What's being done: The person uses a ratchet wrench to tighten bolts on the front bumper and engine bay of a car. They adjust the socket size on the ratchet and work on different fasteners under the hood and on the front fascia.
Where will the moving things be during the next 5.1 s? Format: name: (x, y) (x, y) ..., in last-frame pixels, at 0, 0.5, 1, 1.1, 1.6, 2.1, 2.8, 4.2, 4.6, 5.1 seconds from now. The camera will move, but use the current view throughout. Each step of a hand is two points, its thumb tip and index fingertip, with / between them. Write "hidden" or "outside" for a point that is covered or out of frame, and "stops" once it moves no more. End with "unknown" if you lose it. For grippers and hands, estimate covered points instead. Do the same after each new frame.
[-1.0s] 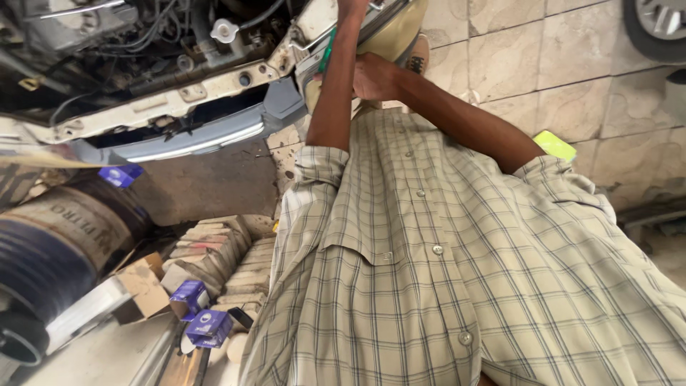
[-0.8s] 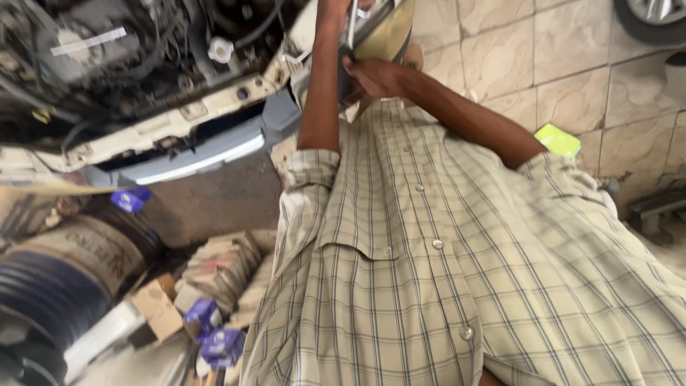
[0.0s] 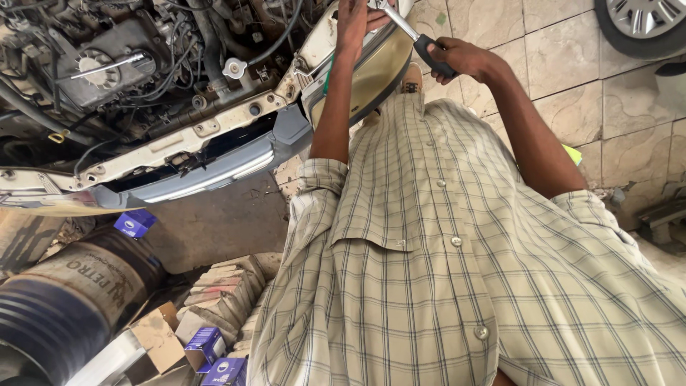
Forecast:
ratchet wrench with black handle: (414, 35) (411, 34) (396, 70) (390, 78) (387, 91) (393, 99) (384, 104) (392, 107) (394, 72) (414, 84)
metal socket: hidden hidden hidden hidden outside outside outside (422, 3) (435, 1) (461, 31)
left hand: outside outside (341, 4)/outside (342, 13)/outside (346, 34)/outside (351, 35)/outside (335, 47)/(352, 6) (347, 45)/(367, 6) (368, 45)/(392, 10) (399, 66)/(429, 31)
right hand: (430, 46)/(431, 58) (427, 45)/(426, 54) (432, 17)/(410, 11) outside (396, 1)/(387, 2) (409, 1)/outside outside outside (437, 12)/outside (444, 52)/(452, 27)

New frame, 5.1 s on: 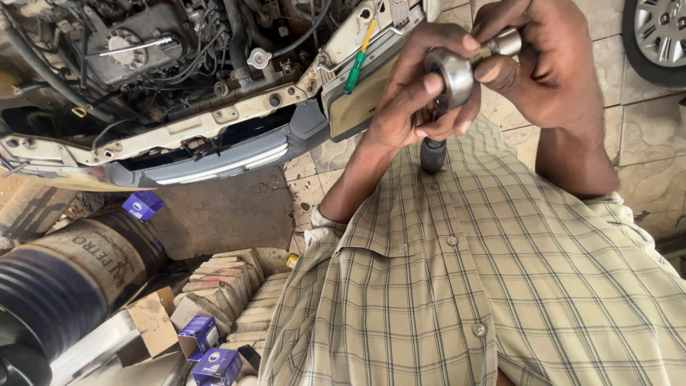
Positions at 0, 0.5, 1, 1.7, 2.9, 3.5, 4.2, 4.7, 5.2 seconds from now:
ratchet wrench with black handle: (446, 96) (434, 98) (433, 95) (402, 112) (265, 172) (222, 210) (142, 174) (94, 139) (114, 106)
metal socket: (496, 47) (484, 55) (485, 51) (447, 70) hidden hidden hidden hidden hidden
left hand: (432, 77)/(468, 46) (404, 69)/(460, 49) (410, 72)/(458, 45) (375, 96)/(406, 68) (205, 185)/(209, 166) (180, 226)/(182, 219) (117, 196)/(116, 193) (60, 149)/(61, 139) (71, 74)/(77, 75)
right hand: (477, 67)/(486, 43) (498, 61)/(487, 31) (511, 48)/(507, 17) (439, 85)/(440, 42) (301, 186)/(308, 172) (242, 215)/(253, 194) (152, 167)/(166, 158) (102, 140)/(121, 132) (118, 117)/(137, 108)

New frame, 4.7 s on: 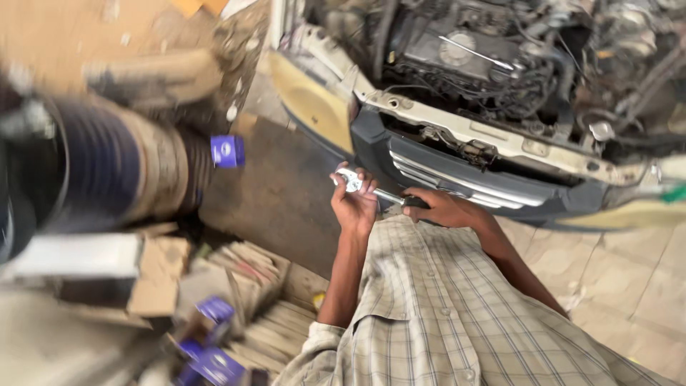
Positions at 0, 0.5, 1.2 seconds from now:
ratchet wrench with black handle: (388, 196) (485, 204) (684, 323)
left hand: (332, 171)/(346, 162) (481, 137)/(489, 144) outside
right hand: (406, 210)/(404, 200) (482, 220)/(479, 210) (668, 359)/(663, 340)

